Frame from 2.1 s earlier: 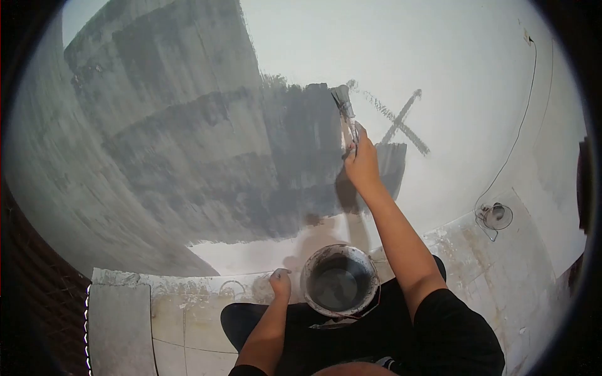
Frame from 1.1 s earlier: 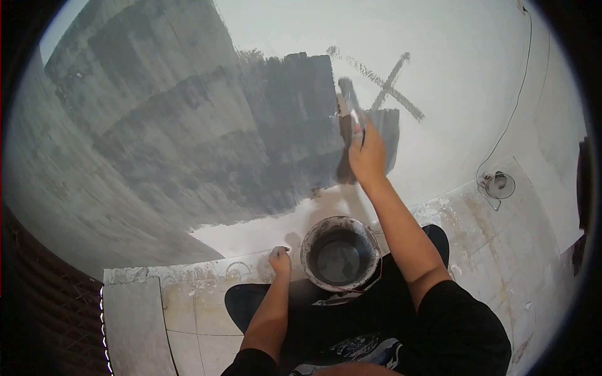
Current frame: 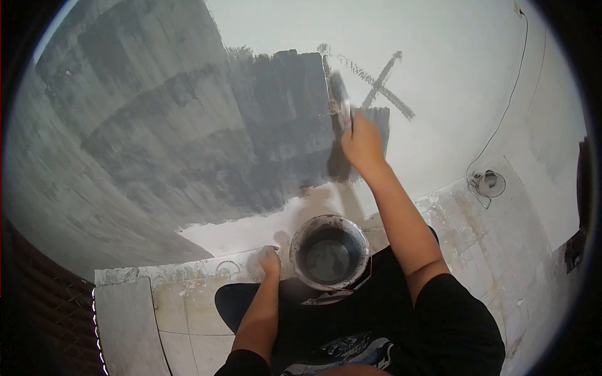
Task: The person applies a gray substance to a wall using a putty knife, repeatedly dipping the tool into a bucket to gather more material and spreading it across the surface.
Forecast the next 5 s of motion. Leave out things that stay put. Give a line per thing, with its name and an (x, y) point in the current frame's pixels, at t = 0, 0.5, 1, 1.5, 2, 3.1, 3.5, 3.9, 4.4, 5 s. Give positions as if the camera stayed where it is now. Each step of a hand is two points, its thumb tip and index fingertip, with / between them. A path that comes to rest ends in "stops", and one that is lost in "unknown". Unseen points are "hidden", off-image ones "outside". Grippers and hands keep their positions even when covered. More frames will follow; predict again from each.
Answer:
paint brush with gray bristles: (343, 103) (330, 93) (333, 139) (326, 99) (322, 107) (343, 88) (349, 192) (333, 251) (327, 248) (327, 261)
left hand: (272, 249)/(276, 249) (268, 247)/(274, 248) (271, 248)/(276, 248) (264, 246)/(269, 247) (264, 247)/(272, 247) (268, 248)/(274, 249) (281, 247)/(286, 252) (298, 243)/(299, 246) (314, 252)/(312, 256) (313, 251)/(307, 256)
right hand: (348, 128)/(350, 120) (334, 121)/(341, 101) (339, 165)/(343, 153) (334, 114)/(336, 111) (326, 127)/(327, 119) (353, 102)/(353, 93) (357, 198)/(359, 197) (340, 252)/(343, 251) (331, 258)/(328, 252) (340, 261)/(340, 259)

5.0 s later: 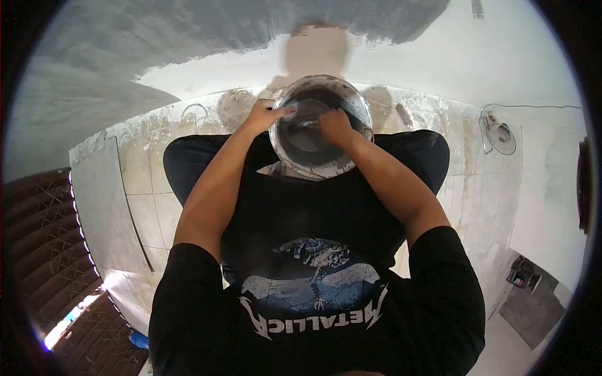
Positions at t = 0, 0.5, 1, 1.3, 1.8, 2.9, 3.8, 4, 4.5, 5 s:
paint brush with gray bristles: (309, 124) (321, 111) (318, 111) (314, 114) (309, 121) (306, 129) outside outside hidden hidden
left hand: (295, 110)/(285, 115) (270, 90)/(268, 110) (264, 88)/(265, 108) (263, 86)/(265, 108) (263, 87)/(265, 109) (261, 86)/(263, 109) (251, 89)/(257, 107) stops
right hand: (325, 130)/(327, 126) (328, 120)/(332, 118) (326, 125)/(324, 118) (327, 124)/(327, 118) (319, 136)/(322, 127) (316, 140)/(320, 128) (403, 4)/(395, 7) outside outside outside

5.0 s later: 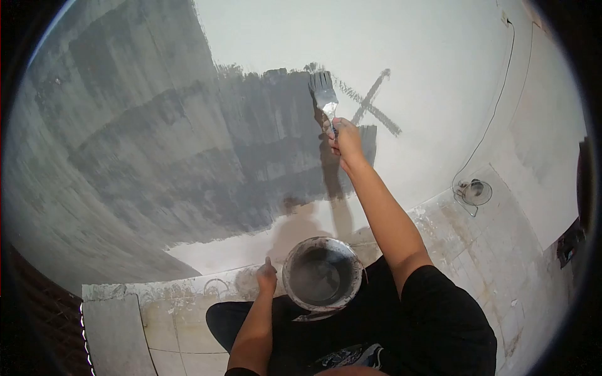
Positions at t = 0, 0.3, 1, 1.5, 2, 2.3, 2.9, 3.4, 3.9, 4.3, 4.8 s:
paint brush with gray bristles: (328, 105) (328, 129) (330, 156) (326, 119) (331, 169) (342, 122) (332, 157) (341, 160) (343, 131) (343, 119) (346, 105)
left hand: (267, 258)/(274, 273) (268, 260)/(274, 273) (268, 259)/(273, 273) (266, 260)/(273, 273) (268, 259)/(275, 272) (266, 261)/(278, 273) (277, 270)/(281, 278) stops
right hand: (335, 121)/(329, 126) (335, 144)/(329, 149) (336, 168)/(330, 176) (330, 136)/(329, 135) (338, 184)/(340, 178) (345, 149)/(349, 129) (338, 178)/(339, 164) (347, 174)/(348, 170) (348, 146)/(348, 143) (349, 134)/(348, 128) (352, 118)/(350, 108)

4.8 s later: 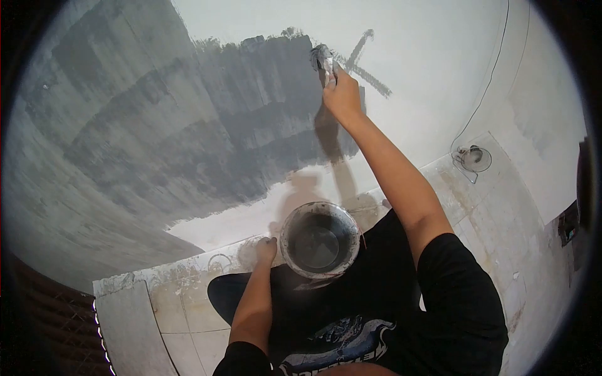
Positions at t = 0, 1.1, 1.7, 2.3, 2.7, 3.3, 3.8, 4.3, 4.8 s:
paint brush with gray bristles: (326, 65) (333, 105) (331, 186) (312, 233) stops
left hand: (274, 238)/(273, 244) (274, 239)/(273, 245) (271, 233)/(275, 237) (273, 230)/(277, 238) (270, 227)/(276, 238) stops
right hand: (334, 78)/(332, 68) (339, 127)/(341, 116) (337, 194)/(338, 188) (318, 236)/(320, 233) (314, 234)/(316, 230) (320, 228)/(322, 228) (317, 232)/(318, 230) stops

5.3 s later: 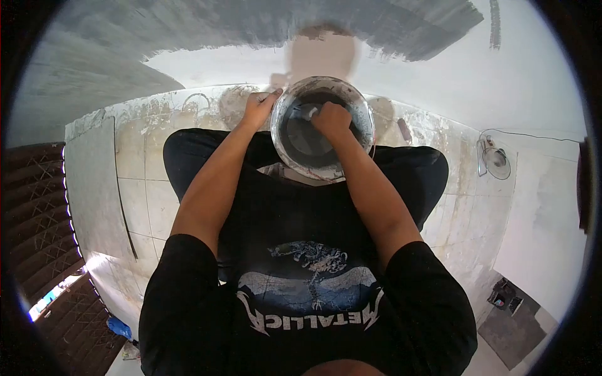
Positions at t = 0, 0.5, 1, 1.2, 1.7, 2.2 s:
paint brush with gray bristles: (311, 113) (312, 116) (312, 116) (304, 130) (332, 118) (298, 129)
left hand: (279, 91)/(274, 108) (283, 98)/(274, 111) (290, 108)/(276, 112) stops
right hand: (315, 115)/(326, 114) (319, 115)/(331, 112) (312, 130)/(314, 126) (315, 143)/(313, 133) (336, 120)/(340, 121) (308, 130)/(313, 129)

